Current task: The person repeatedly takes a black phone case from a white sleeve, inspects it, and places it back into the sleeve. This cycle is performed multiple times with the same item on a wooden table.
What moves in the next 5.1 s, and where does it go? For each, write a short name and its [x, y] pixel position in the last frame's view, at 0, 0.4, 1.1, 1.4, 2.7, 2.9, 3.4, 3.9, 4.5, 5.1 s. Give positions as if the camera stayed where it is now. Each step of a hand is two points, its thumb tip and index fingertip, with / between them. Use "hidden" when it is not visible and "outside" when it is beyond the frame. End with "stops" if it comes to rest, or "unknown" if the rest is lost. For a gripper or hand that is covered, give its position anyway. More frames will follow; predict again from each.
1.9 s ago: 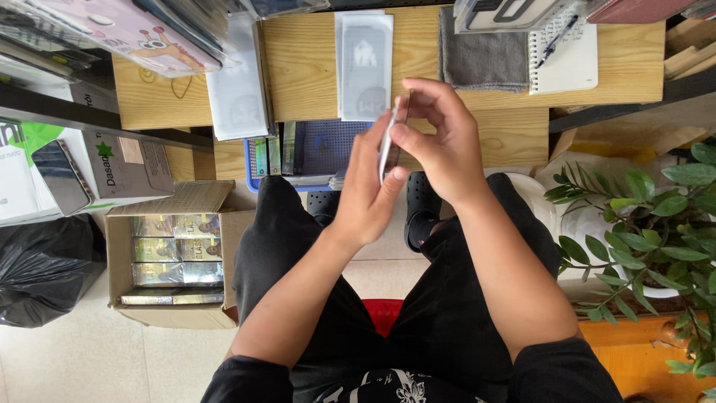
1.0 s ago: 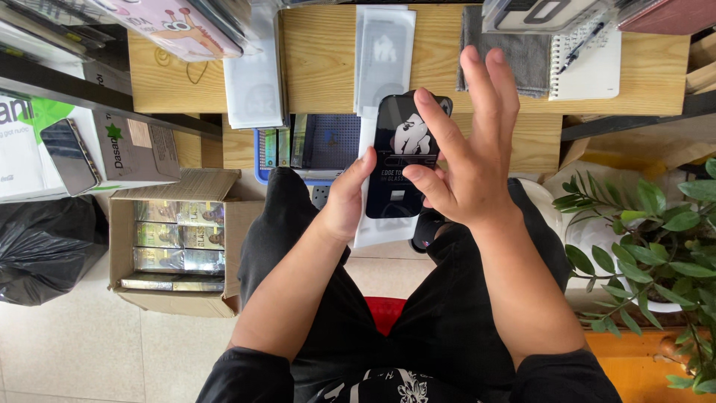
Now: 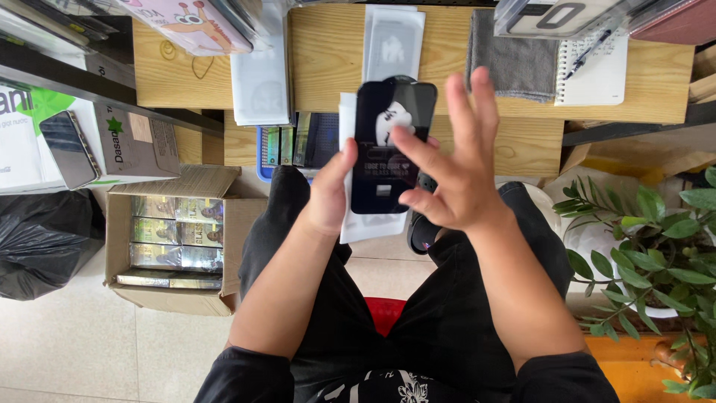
black screen protector with gorilla print: [390, 146] [410, 159] [418, 168] [416, 162] [419, 139] [432, 144] [529, 110] [524, 117] [526, 110] [503, 109]
white translucent sleeve: [356, 190] [376, 205] [379, 194] [379, 198] [401, 138] [408, 136] [413, 147] [410, 162] [408, 155] [420, 151]
left hand: [348, 138]/[409, 145] [378, 150]/[440, 143] [391, 153]/[436, 156] [384, 148]/[448, 147] [420, 156]/[398, 99] [428, 162]/[401, 95] [400, 140]/[407, 128] [402, 143]/[404, 132] [411, 149]/[412, 148] [421, 156]/[424, 150]
right hand: [406, 202]/[394, 131] [487, 143]/[493, 88] [426, 189]/[412, 113] [508, 102]/[513, 85] [427, 135]/[440, 79] [435, 130]/[444, 75] [611, 98]/[588, 37] [577, 103]/[565, 44] [596, 87]/[579, 51] [544, 80]/[545, 78]

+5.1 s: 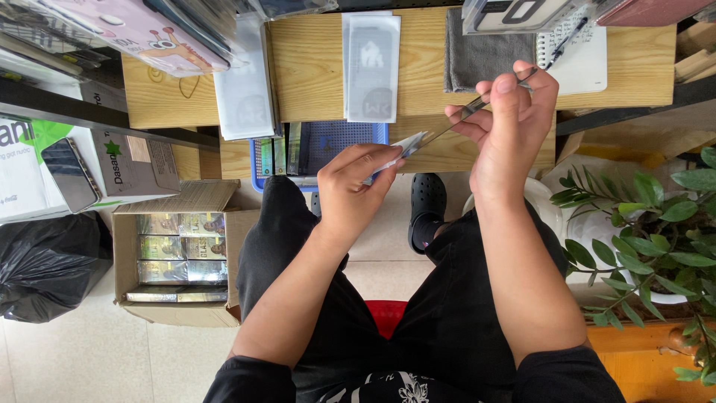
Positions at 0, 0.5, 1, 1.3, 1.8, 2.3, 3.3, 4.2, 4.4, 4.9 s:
black screen protector with gorilla print: [473, 107] [445, 127] [386, 117] hidden hidden hidden hidden hidden hidden hidden
white translucent sleeve: [397, 154] [389, 166] [378, 163] [372, 159] [365, 142] [344, 115] [368, 148] [351, 135] [346, 136] [299, 96]
left hand: [399, 159]/[400, 153] [407, 164]/[404, 148] [358, 152]/[354, 140] [361, 157]/[356, 132] [366, 132]/[356, 117] [331, 122]/[315, 106] [357, 144]/[335, 143] [340, 126]/[328, 122] [325, 112]/[316, 112] [286, 112]/[276, 92]
right hand: [507, 77]/[513, 73] [464, 113]/[514, 79] [414, 146]/[415, 145] [413, 139]/[412, 143] [404, 134]/[401, 115] [392, 149]/[394, 145] [404, 140]/[413, 142] [387, 164]/[390, 163] [378, 171]/[379, 166] [360, 156]/[364, 149]

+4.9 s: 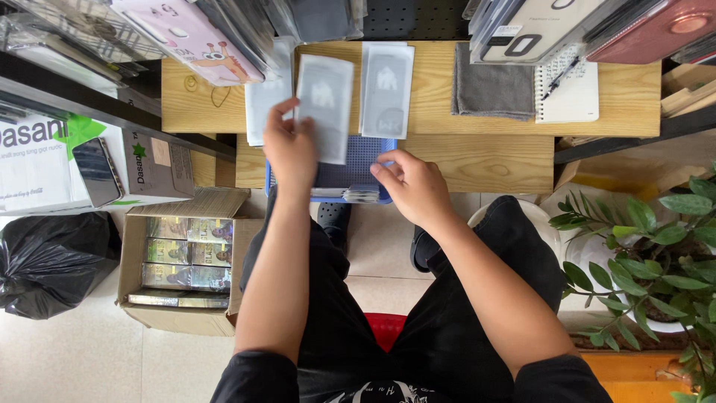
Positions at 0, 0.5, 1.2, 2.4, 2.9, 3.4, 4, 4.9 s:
white translucent sleeve: [323, 109] [275, 94] [270, 88] [271, 96] stops
black screen protector with gorilla print: hidden hidden hidden hidden [349, 56] [366, 66] [468, 146] [496, 131]
white translucent sleeve: [387, 92] [387, 92] [382, 91] [331, 115] [345, 108] [348, 123] [489, 165] [499, 166]
left hand: [308, 124]/[301, 106] [255, 101]/[242, 92] [291, 109]/[257, 92] [316, 118]/[387, 112] [322, 110]/[397, 110] [333, 119]/[402, 129] [436, 232]/[471, 218] [432, 271]/[454, 231]
right hand: [374, 166]/[378, 160] [366, 174]/[369, 167] [394, 132]/[411, 126] [373, 219]/[371, 181] [385, 177]/[399, 160] [412, 166]/[407, 124] [512, 172]/[456, 117] [549, 123]/[506, 80]

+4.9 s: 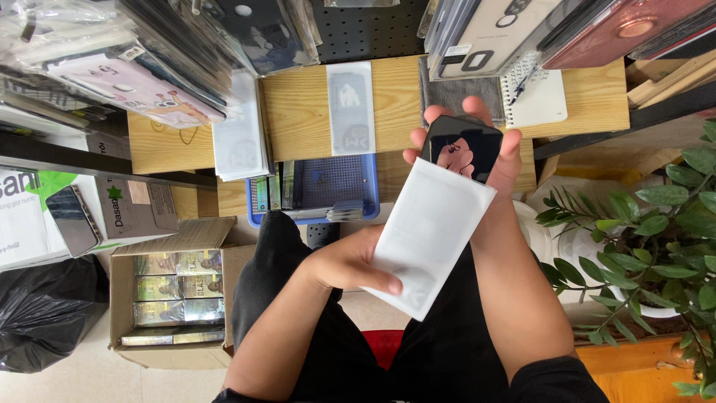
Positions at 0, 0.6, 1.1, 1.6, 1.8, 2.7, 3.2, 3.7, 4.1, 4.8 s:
black screen protector with gorilla print: [459, 154] [495, 136] [388, 221] [385, 229] [371, 211] [366, 229] [366, 242] [371, 259] [375, 238] [361, 206]
white translucent sleeve: [428, 237] [412, 261] [409, 255] [380, 221] [352, 187] [364, 223] [366, 234] [372, 240] [369, 224] [353, 207]
left hand: [411, 300]/[430, 256] [392, 263]/[430, 248] [354, 199]/[399, 203] [354, 215]/[411, 210] [353, 212]/[390, 185] [324, 207]/[408, 210] [328, 228]/[397, 227] [336, 270]/[417, 235] [339, 240]/[412, 223] [323, 180]/[393, 170]
right hand: [509, 142]/[463, 102] [572, 94]/[539, 72] [436, 156]/[399, 144] [441, 142]/[394, 133] [448, 122]/[401, 122] [435, 117]/[396, 133] [432, 120]/[394, 135] [425, 123]/[391, 138] [423, 123]/[390, 140] [406, 175]/[388, 126]

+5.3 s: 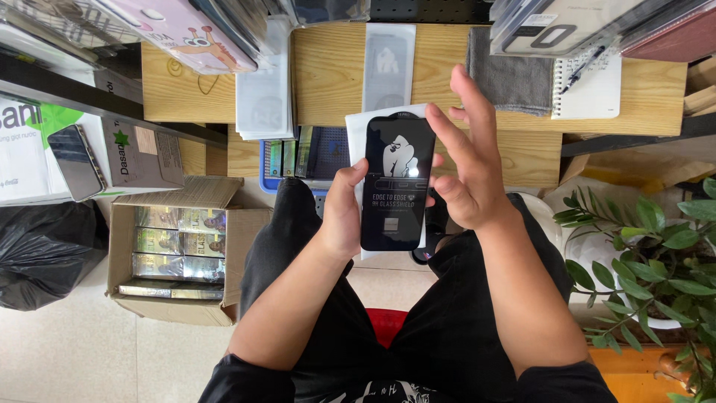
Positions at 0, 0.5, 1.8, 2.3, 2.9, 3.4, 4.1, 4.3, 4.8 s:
black screen protector with gorilla print: [396, 182] [349, 151] [367, 164] [338, 149] [383, 178] [377, 169] [411, 195] stops
white translucent sleeve: [385, 179] [343, 152] [355, 159] [332, 144] [375, 173] [369, 167] [391, 164] [393, 167] [384, 166]
left hand: [365, 162]/[426, 151] [316, 133]/[360, 119] [334, 149]/[388, 133] [298, 129]/[364, 118] [346, 154]/[407, 151] [345, 145]/[402, 147] [379, 171]/[432, 159] [388, 174]/[438, 169] [383, 176]/[434, 170]
right hand: [447, 180]/[428, 112] [384, 238]/[355, 177] [366, 244]/[347, 179] [359, 275]/[326, 227] [417, 212]/[389, 159] [390, 245]/[372, 181] [418, 222]/[396, 157] [422, 212]/[416, 139] [421, 209]/[417, 138]

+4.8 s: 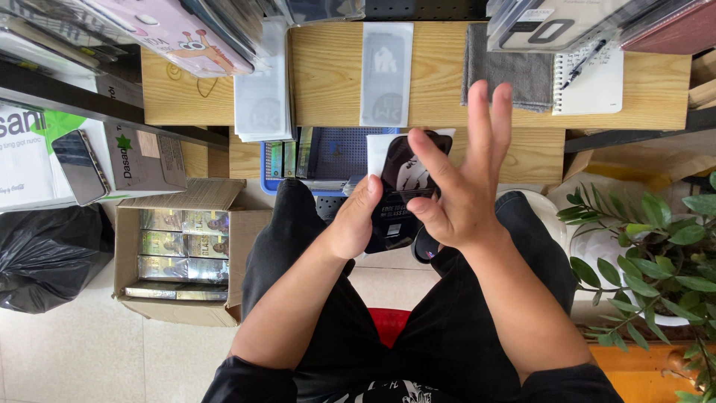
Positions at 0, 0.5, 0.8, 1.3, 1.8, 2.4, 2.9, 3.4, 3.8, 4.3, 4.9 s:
black screen protector with gorilla print: [405, 193] [392, 184] [393, 188] [384, 176] [349, 151] [332, 143] [357, 161] [377, 170] [390, 180] [343, 145] [335, 131]
white translucent sleeve: [380, 166] [383, 178] [388, 188] [386, 182] [355, 161] [341, 149] [364, 164] [376, 177] [385, 183] [346, 155] [342, 156]
left hand: [379, 175]/[431, 168] [355, 167]/[422, 165] [361, 149]/[424, 164] [358, 143]/[408, 148] [319, 129]/[364, 134] [300, 124]/[349, 106] [323, 133]/[391, 133] [342, 137]/[394, 145] [362, 143]/[409, 155] [319, 123]/[354, 120] [305, 116]/[349, 93]
right hand: [418, 208]/[412, 137] [441, 195]/[437, 117] [432, 189]/[437, 110] [425, 175]/[417, 123] [398, 231]/[370, 167] [391, 251]/[361, 192] [419, 224]/[384, 172] [440, 210]/[405, 150] [445, 190]/[428, 115] [390, 240]/[367, 167] [391, 241]/[373, 179]

